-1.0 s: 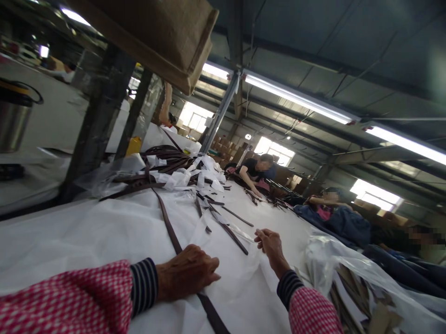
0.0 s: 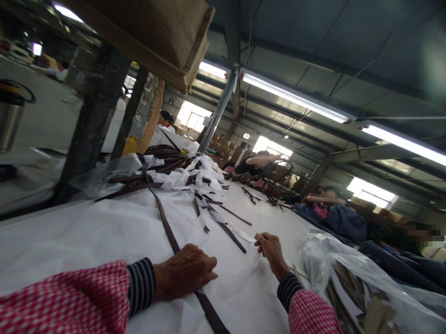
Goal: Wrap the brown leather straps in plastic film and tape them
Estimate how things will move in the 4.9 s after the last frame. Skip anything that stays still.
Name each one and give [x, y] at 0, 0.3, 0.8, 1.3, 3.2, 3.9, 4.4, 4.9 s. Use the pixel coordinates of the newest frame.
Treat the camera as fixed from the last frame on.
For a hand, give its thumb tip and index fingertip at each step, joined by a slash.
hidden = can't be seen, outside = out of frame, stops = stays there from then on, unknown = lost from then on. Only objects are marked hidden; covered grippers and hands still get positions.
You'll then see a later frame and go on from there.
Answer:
brown leather strap with gold buckle: hidden [287, 229] [291, 235] [292, 237] hidden hidden hidden hidden
translucent plastic film sleeve: [247, 238] [255, 244] hidden hidden hidden hidden hidden hidden
left hand: [212, 276]/[205, 275] [212, 275]/[205, 275] [212, 274]/[203, 277] [210, 265]/[203, 274] unknown
right hand: [257, 234]/[255, 241] [264, 243]/[263, 249] [283, 242]/[285, 241] [283, 240]/[285, 242] unknown

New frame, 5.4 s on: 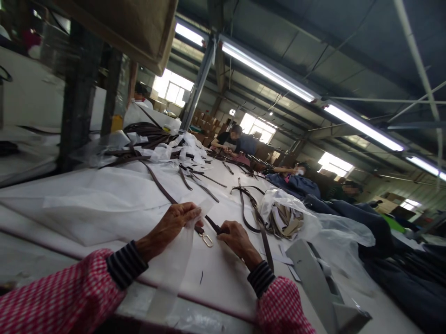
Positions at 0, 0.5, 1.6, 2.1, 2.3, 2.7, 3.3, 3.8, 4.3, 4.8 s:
brown leather strap with gold buckle: [217, 228] [255, 274] [260, 272] [255, 260] [257, 259] [249, 267] [239, 277] [209, 296] [198, 307] [224, 291]
translucent plastic film sleeve: [178, 260] [236, 299] outside [194, 321] [194, 319] [194, 313] outside outside outside outside
left hand: [204, 208]/[202, 221] [235, 291]/[225, 308] outside [195, 328]/outside [195, 322]/outside [197, 322]/[193, 332] [198, 309]/outside [167, 315]/outside outside [161, 317]/outside
right hand: [220, 237]/[220, 236] [276, 283]/[270, 278] [285, 253]/[281, 253] [279, 241]/[280, 243] [282, 242]/[283, 244] [272, 250]/[270, 251] [263, 260]/[258, 254] [220, 298]/[206, 296] [221, 289]/[215, 283] [234, 272]/[235, 272]

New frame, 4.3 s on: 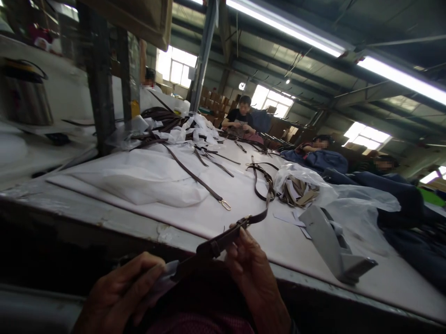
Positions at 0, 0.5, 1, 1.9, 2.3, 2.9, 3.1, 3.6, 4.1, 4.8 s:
brown leather strap with gold buckle: [223, 240] [239, 231] [249, 222] [252, 221] [252, 236] [268, 242] [270, 238] [255, 244] [257, 255] [268, 233]
translucent plastic film sleeve: [164, 278] [193, 259] [200, 260] [208, 262] [209, 251] [208, 266] [208, 267] [225, 269] [226, 276] [225, 263]
left hand: [167, 266]/[165, 286] [198, 242]/[199, 260] [215, 271]/[213, 254] [218, 290]/[229, 267] [226, 266]/[223, 263] [238, 275]/[237, 267] [245, 276]/[243, 263] [228, 312]/[223, 297] [216, 293]/[212, 319] [234, 290]/[226, 295]
right hand: [239, 229]/[235, 228] [249, 214]/[250, 216] [249, 214]/[254, 215] [238, 231]/[243, 228] [227, 247]/[231, 242] [264, 246]/[258, 246] [255, 250]/[251, 252] [274, 240]/[269, 240] [283, 243]/[277, 248] [262, 238]/[256, 243]

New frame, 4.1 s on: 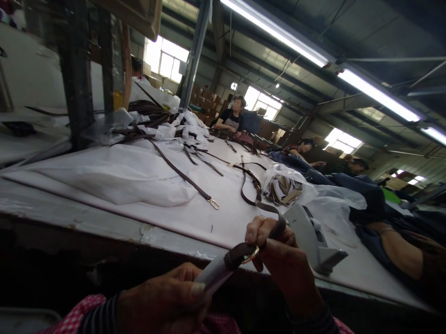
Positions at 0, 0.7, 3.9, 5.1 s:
brown leather strap with gold buckle: [244, 252] [254, 231] [303, 182] [315, 130]
translucent plastic film sleeve: [213, 275] [212, 261] [232, 234] [262, 153]
left hand: [202, 293]/[198, 319] [220, 288]/[212, 294] [276, 173]/[252, 201] [295, 131]/[266, 149]
right hand: [268, 240]/[263, 245] [249, 236]/[243, 241] unknown

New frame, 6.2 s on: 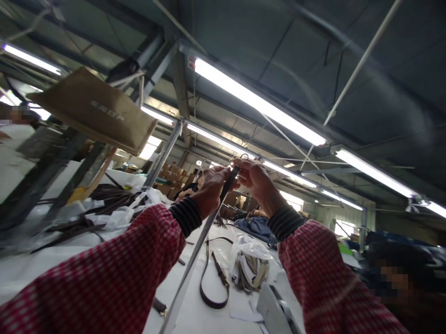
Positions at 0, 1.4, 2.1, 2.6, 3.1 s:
brown leather strap with gold buckle: [224, 190] [212, 293] [276, 329] outside outside
translucent plastic film sleeve: [194, 255] [211, 296] [276, 329] outside outside
left hand: [236, 166]/[234, 171] [227, 180]/[226, 189] outside unknown
right hand: [236, 157]/[234, 163] [219, 224]/[214, 238] outside outside outside

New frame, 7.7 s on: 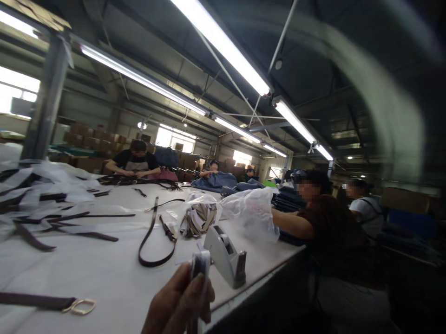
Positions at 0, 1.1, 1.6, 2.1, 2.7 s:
brown leather strap with gold buckle: hidden [198, 302] [192, 260] [200, 242] [176, 296]
translucent plastic film sleeve: hidden [196, 305] [194, 259] [200, 242] [185, 312]

